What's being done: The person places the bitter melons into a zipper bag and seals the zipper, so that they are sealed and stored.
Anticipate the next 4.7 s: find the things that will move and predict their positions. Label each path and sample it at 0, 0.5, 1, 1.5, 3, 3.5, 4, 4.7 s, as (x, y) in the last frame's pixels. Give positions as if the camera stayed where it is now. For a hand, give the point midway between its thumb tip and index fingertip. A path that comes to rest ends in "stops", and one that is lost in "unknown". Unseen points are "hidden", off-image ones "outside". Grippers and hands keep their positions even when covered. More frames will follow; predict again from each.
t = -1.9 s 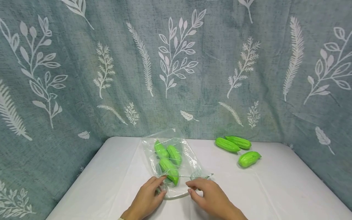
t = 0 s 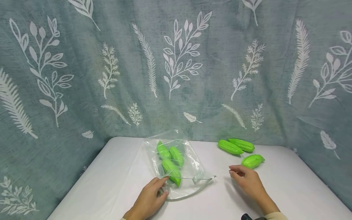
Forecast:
right hand: (231, 167) (243, 162) (252, 161) (254, 159) (252, 155) (251, 156) (251, 157) (258, 158)

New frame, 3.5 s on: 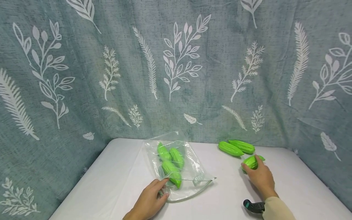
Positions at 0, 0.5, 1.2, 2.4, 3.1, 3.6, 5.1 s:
green bitter melon: (252, 163) (252, 163) (257, 165) (245, 168) (238, 170) (233, 171) (216, 179)
right hand: (251, 158) (251, 158) (258, 159) (248, 163) (241, 165) (237, 166) (222, 176)

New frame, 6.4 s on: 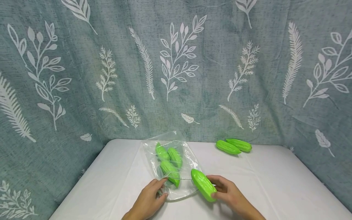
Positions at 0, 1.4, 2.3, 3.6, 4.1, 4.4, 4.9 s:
green bitter melon: (204, 186) (198, 195) (195, 191) (192, 189) stops
right hand: (211, 182) (205, 192) (202, 188) (201, 189) (203, 187) (203, 188) (205, 192)

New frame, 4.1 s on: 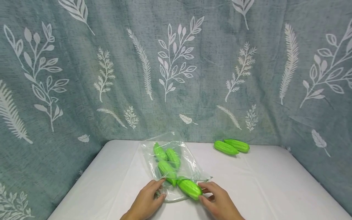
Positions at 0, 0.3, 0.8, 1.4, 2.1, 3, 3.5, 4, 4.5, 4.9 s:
green bitter melon: (190, 188) (190, 188) (189, 189) (187, 186) (182, 182) (184, 182) (182, 180) (181, 178) (181, 176) (180, 174)
right hand: (201, 187) (201, 189) (203, 193) (198, 195) (193, 193) (192, 197) (190, 195) (187, 195) stops

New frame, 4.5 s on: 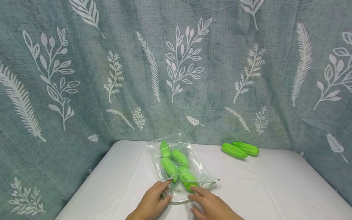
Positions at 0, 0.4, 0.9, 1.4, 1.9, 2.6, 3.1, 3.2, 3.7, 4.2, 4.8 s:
green bitter melon: (188, 178) (187, 176) (186, 172) (184, 169) stops
right hand: (192, 200) (191, 198) (190, 197) (187, 195) (192, 191) (223, 171) (232, 168) (233, 167) (243, 163) (247, 159) (250, 157)

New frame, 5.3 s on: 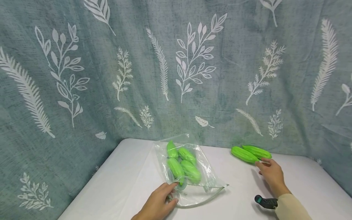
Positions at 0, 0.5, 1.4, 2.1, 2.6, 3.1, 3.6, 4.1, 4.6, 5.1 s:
green bitter melon: (244, 155) (244, 155) (245, 155) (244, 154) (244, 154) (245, 156) (248, 157) (254, 161) (255, 162) (255, 164)
right hand: (261, 158) (257, 156) (254, 157) (253, 155) (251, 153) (252, 155) (254, 156) (261, 159) (261, 160) (260, 162)

